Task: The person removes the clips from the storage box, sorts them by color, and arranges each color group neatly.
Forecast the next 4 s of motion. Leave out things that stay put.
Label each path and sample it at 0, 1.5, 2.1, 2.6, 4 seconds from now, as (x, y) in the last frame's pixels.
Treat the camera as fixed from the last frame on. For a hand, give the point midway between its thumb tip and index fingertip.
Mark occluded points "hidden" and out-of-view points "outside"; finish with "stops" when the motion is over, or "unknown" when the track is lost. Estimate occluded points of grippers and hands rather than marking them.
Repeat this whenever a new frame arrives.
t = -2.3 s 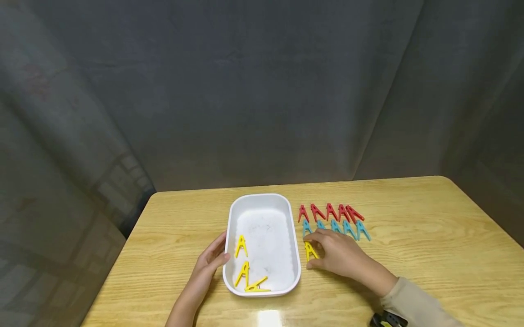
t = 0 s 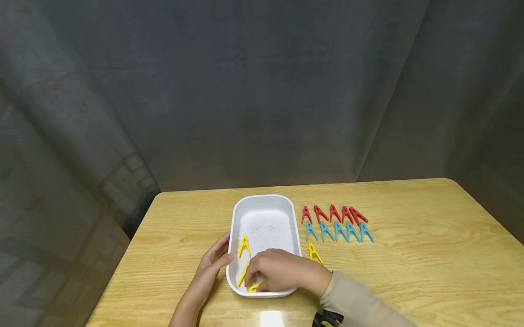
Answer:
yellow clip: (255, 288) (257, 277) (258, 265) (262, 256) (329, 241)
right hand: (256, 295) (258, 286) (257, 271) (261, 262) (326, 243)

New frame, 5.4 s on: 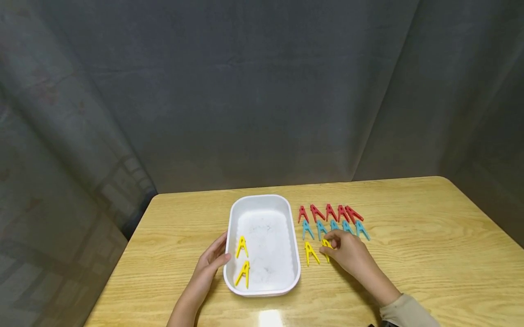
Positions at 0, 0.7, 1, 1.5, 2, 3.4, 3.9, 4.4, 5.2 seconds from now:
yellow clip: (244, 273) (244, 273) (244, 273) (244, 273) (244, 273) (244, 273) (244, 274) (243, 271) (255, 258)
right hand: (327, 248) (325, 237) (311, 239) (275, 247) (250, 256) (245, 273) (243, 278) (242, 273) (255, 260)

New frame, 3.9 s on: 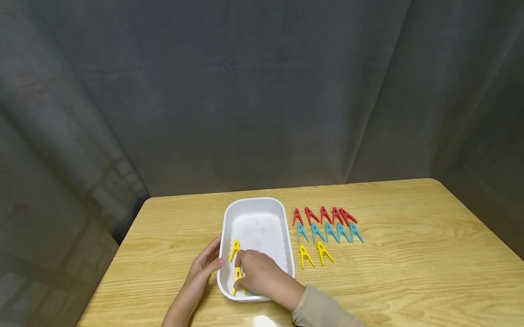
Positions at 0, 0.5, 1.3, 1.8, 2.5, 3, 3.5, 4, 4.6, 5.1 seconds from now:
yellow clip: (238, 278) (237, 276) (250, 262) (273, 259) (307, 250) (329, 248) (339, 249) (340, 251) stops
right hand: (237, 282) (236, 277) (249, 263) (272, 261) (309, 251) (331, 248) (342, 248) (343, 252) (341, 251) (341, 245)

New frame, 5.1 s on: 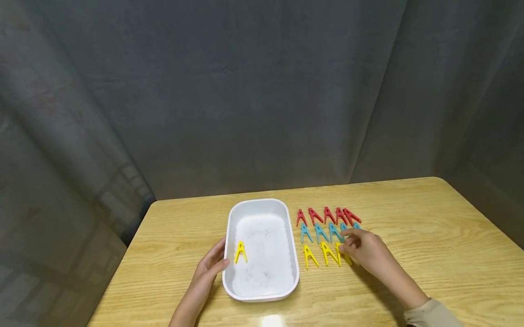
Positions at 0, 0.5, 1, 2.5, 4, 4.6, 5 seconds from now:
right hand: (345, 245) (334, 233) (320, 234) (249, 250) (243, 260) stops

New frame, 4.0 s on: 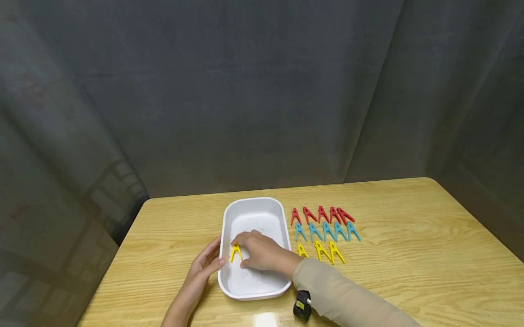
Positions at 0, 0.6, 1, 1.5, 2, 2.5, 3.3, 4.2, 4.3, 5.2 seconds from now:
yellow clip: (237, 252) (238, 252) (238, 251) (246, 256) (270, 256) (298, 253) (343, 251) (349, 252) stops
right hand: (238, 258) (238, 259) (238, 258) (248, 264) (273, 265) (303, 264) (348, 260) (354, 261) (353, 260) (355, 253)

